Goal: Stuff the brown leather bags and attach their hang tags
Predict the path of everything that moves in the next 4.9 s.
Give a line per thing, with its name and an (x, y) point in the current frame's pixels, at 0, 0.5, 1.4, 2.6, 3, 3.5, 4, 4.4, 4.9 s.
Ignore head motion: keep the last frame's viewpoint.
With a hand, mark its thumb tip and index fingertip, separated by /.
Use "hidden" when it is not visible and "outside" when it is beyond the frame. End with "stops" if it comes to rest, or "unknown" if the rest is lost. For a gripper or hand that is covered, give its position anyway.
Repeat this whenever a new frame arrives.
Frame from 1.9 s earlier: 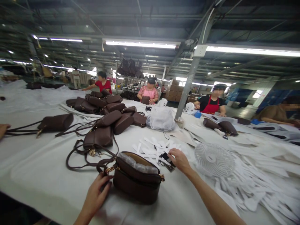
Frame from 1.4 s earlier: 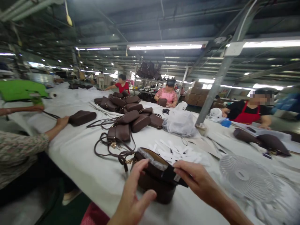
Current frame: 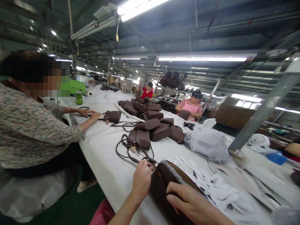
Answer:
brown leather bag: (173, 189) (173, 183) (186, 202) (186, 204) (186, 203) (185, 203) (188, 206) stops
black hang tag: hidden hidden (181, 193) (166, 170) (165, 171) (167, 171) (169, 172) (165, 172) (167, 176)
left hand: (150, 166)/(153, 169) (154, 173)/(156, 170) (161, 178)/(162, 170) (161, 159)/(164, 160) (162, 166)/(164, 159) (165, 171)/(164, 160) (165, 171)/(164, 160) (164, 170)/(166, 169) (157, 171)/(160, 173)
right hand: (168, 196)/(172, 206) (167, 201)/(163, 208) (172, 170)/(163, 172) (167, 158)/(168, 161) (167, 158)/(168, 161) (168, 160)/(170, 164) (169, 162)/(170, 166) (165, 163)/(167, 167) (163, 159)/(163, 164)

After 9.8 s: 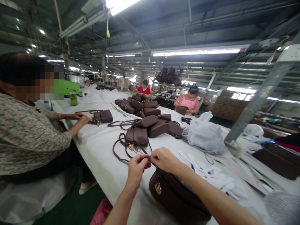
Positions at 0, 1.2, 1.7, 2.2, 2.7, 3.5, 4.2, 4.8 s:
brown leather bag: (178, 196) (178, 198) (178, 199) (182, 196) (173, 197) (173, 197) (165, 199) (186, 200)
black hang tag: (153, 161) (153, 159) (153, 160) (153, 162) (153, 157) (150, 175) (147, 167) (130, 184)
left hand: (149, 159)/(149, 157) (150, 159)/(150, 161) (150, 160)/(150, 165) (142, 159)/(142, 158) (145, 158)/(148, 154) (142, 158)/(144, 163) (145, 159)/(150, 160) (120, 172)/(125, 170)
right hand: (153, 158)/(154, 164) (152, 158)/(150, 160) (153, 157)/(152, 158) (169, 180)/(163, 171) (152, 152)/(153, 155) (146, 161)/(146, 163) (155, 211)/(149, 168) (189, 186)/(173, 167)

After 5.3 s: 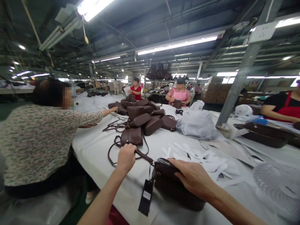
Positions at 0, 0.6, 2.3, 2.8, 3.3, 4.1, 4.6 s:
brown leather bag: (178, 186) (175, 185) (157, 163) (154, 172) (151, 170) (154, 174) (156, 180)
black hang tag: (146, 198) (140, 201) hidden (118, 188) (112, 189) (116, 192) (120, 200)
left hand: (133, 153)/(136, 154) (146, 135)/(146, 130) (119, 117)/(122, 123) (155, 127)/(150, 126) (132, 120)/(132, 129) (151, 135)/(147, 125) (151, 143)/(151, 138)
right hand: (179, 174)/(168, 163) (165, 151)/(162, 129) (194, 136)/(190, 140) (154, 131)/(153, 133) unknown

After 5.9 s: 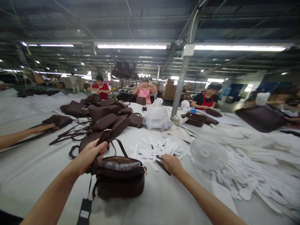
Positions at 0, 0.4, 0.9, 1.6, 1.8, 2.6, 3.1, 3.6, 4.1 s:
brown leather bag: (120, 178) (119, 178) (119, 179) (121, 178) (120, 179) (104, 182) (105, 181) (105, 186) (110, 189)
white paper strip: hidden (163, 148) (179, 188) (179, 183) (179, 183) hidden hidden hidden hidden
white paper strip: hidden hidden hidden (176, 156) (174, 153) (118, 170) (113, 156) (115, 161) (114, 151)
left hand: (110, 142)/(103, 148) (107, 142)/(100, 149) (108, 144)/(100, 149) (111, 144)/(104, 149) (110, 143)/(104, 149) (109, 151)/(113, 149) (111, 154)/(115, 138) (113, 156)/(117, 141) (107, 142)/(116, 148)
right hand: (161, 161)/(163, 162) (160, 155)/(160, 158) (180, 203)/(184, 208) (178, 163)/(176, 165) (175, 155)/(176, 159) (106, 158)/(106, 157) (109, 147)/(108, 146) (110, 143)/(109, 146) (110, 141)/(110, 143)

